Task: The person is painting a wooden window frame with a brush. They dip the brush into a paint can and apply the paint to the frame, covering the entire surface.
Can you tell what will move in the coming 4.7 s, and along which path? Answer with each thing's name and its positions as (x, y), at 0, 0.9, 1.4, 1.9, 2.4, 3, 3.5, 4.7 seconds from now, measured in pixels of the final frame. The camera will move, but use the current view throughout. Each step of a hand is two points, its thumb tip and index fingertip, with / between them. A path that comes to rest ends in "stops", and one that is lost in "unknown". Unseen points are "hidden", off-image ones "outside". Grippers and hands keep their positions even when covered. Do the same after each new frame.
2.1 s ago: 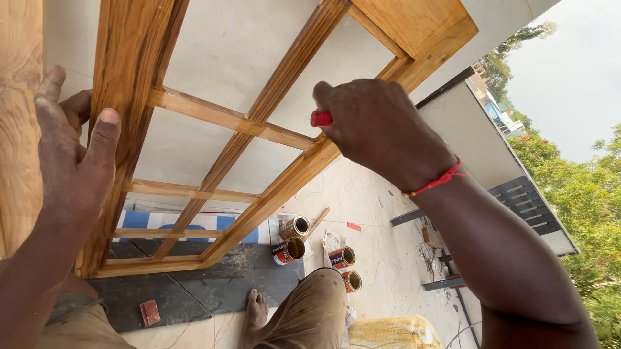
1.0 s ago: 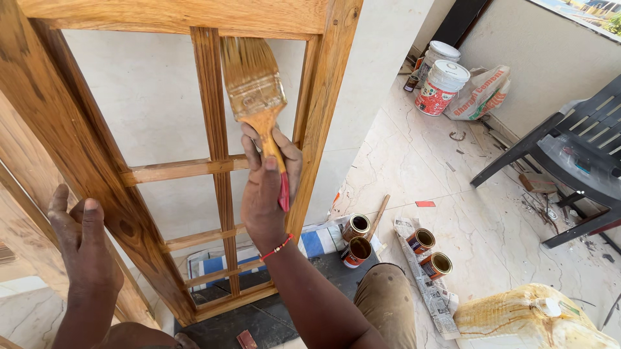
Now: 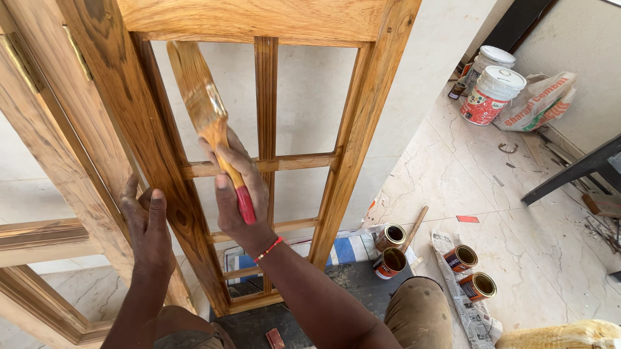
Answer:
wooden paintbrush with red handle tip: (213, 128) (214, 121) (236, 141) (244, 151) (226, 165) (225, 137) (190, 129) (153, 121)
left hand: (156, 191)/(133, 177) (151, 193)/(131, 178) (150, 193)/(131, 177) (150, 191)/(131, 175) (148, 192)/(132, 176) (132, 193)/(124, 177) (119, 192)/(119, 176) (119, 183)/(118, 168)
right hand: (224, 173)/(224, 143) (227, 152)/(217, 137) (256, 166)/(243, 155) (260, 171)/(246, 162) (237, 164)/(231, 167) (218, 142)/(239, 151) (191, 142)/(223, 146) (159, 184)/(154, 138)

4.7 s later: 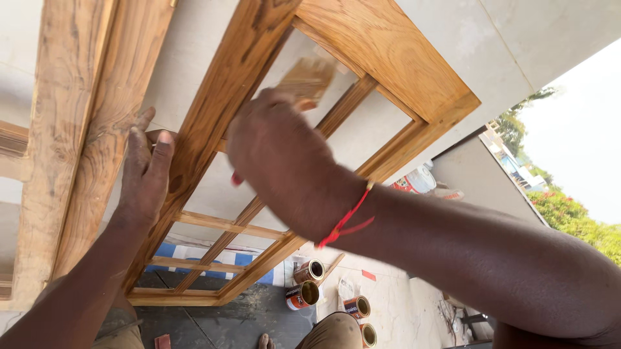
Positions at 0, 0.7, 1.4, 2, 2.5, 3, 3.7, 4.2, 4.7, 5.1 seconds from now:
wooden paintbrush with red handle tip: (286, 102) (296, 95) (222, 162) (257, 112) (230, 131) (304, 114) (345, 227) (393, 294) (359, 312) (328, 304)
left hand: (168, 133)/(151, 111) (162, 133)/(145, 114) (163, 133)/(147, 109) (160, 131)/(146, 111) (160, 129)/(147, 107) (156, 130)/(144, 109) (162, 128)/(151, 111) (189, 124)/(157, 109) (253, 255)/(223, 239) (234, 324)/(203, 315)
right hand: (253, 161)/(279, 117) (263, 119)/(270, 123) (204, 187)/(247, 157) (224, 143)/(275, 134) (200, 164)/(243, 134) (286, 132)/(296, 140) (343, 262)/(355, 233) (417, 315)/(399, 304) (364, 310)/(362, 314) (328, 301)/(330, 304)

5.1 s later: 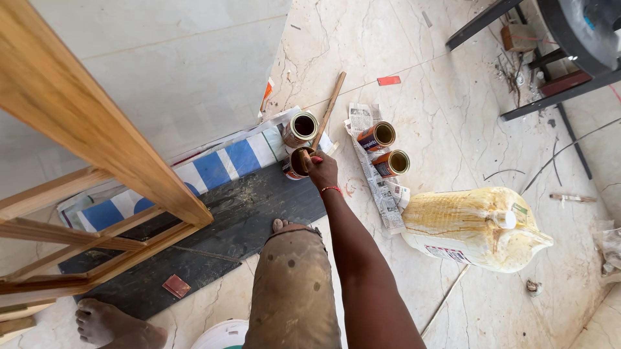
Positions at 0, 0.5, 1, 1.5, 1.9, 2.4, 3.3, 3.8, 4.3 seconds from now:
wooden paintbrush with red handle tip: (307, 160) (304, 157) (316, 174) (322, 180) (331, 157) outside outside outside outside
left hand: (137, 276)/(117, 267) (169, 278)/(152, 274) (181, 286)/(164, 282) (71, 329)/(43, 325) outside outside outside outside outside
right hand: (304, 158)/(310, 159) (301, 164)/(305, 161) (330, 175)/(323, 175) (340, 187)/(329, 183) (356, 196)/(336, 164) outside outside outside outside

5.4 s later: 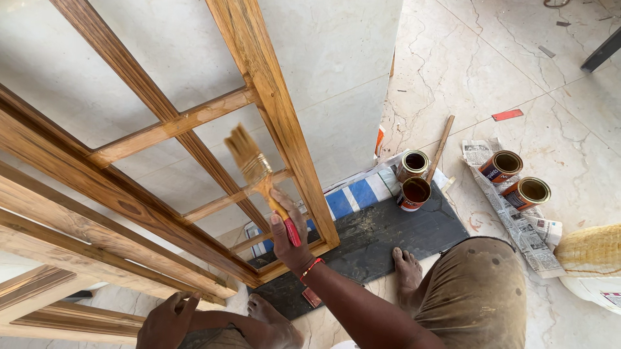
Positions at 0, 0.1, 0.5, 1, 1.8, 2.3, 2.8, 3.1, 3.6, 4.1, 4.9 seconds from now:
wooden paintbrush with red handle tip: (261, 181) (251, 190) (233, 183) (252, 193) (281, 193) (288, 185) (252, 196) (219, 204) (223, 201) (225, 199) (201, 175)
left hand: (197, 295)/(188, 296) (198, 295)/(189, 296) (200, 293)/(191, 295) (200, 294)/(191, 297) (200, 293)/(189, 296) (216, 296)/(201, 286) (280, 274)/(270, 260) (282, 263)/(278, 248) (277, 262)/(273, 247) (274, 263)/(270, 247) (274, 259)/(269, 244)
right hand: (274, 215)/(275, 192) (273, 216)/(266, 198) (263, 186)/(248, 181) (272, 192)/(264, 192) (297, 183)/(290, 187) (303, 171)/(299, 175) (249, 200)/(254, 192) (217, 210)/(221, 198) (212, 206)/(225, 197) (212, 204)/(235, 204) (214, 197)/(200, 185)

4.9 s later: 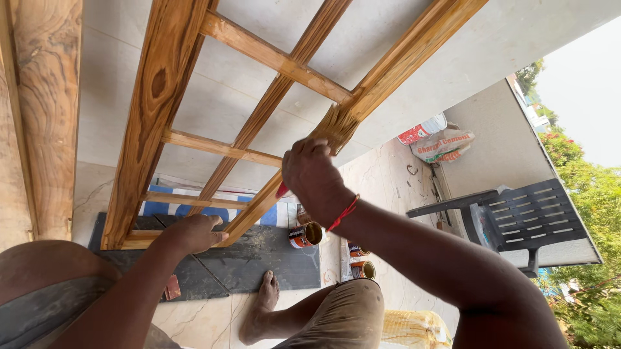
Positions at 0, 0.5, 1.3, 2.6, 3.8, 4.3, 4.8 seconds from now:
wooden paintbrush with red handle tip: (318, 143) (304, 169) (290, 175) (251, 212) (242, 208) (246, 215) (224, 231)
left hand: (226, 236)/(216, 218) (226, 236)/(216, 219) (227, 237)/(217, 220) (216, 235)/(207, 221) (213, 191)/(214, 190) stops
right hand: (308, 164)/(311, 149) (294, 186)/(298, 178) (271, 198)/(274, 188) (239, 238)/(236, 217) (227, 229)/(228, 219) (224, 240)/(225, 233) (208, 247)/(213, 237)

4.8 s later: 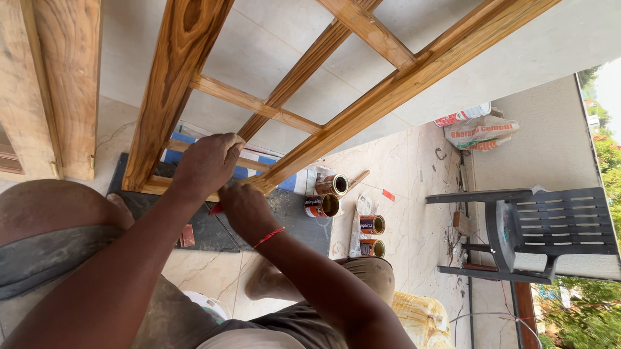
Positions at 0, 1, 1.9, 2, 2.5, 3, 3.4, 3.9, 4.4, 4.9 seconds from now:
wooden paintbrush with red handle tip: (243, 190) (254, 184) (279, 188) (282, 186) (267, 183) (279, 185) (285, 190) (299, 177) (300, 169) (285, 167)
left hand: (241, 147)/(239, 147) (244, 147)/(240, 145) (242, 147)/(236, 147) (242, 148)/(237, 147) (239, 144)/(238, 141) (237, 145)/(233, 143) (235, 147)/(233, 143) (206, 167)/(200, 159) (129, 209)/(109, 197) (148, 208)/(127, 203)
right hand: (226, 204)/(231, 195) (246, 202)/(248, 186) (279, 190)/(281, 183) (277, 190)/(280, 187) (273, 185)/(274, 182) (280, 189)/(283, 185) (283, 193)/(284, 193) (314, 194)/(301, 185) (312, 192)/(303, 176) (304, 186)/(289, 172)

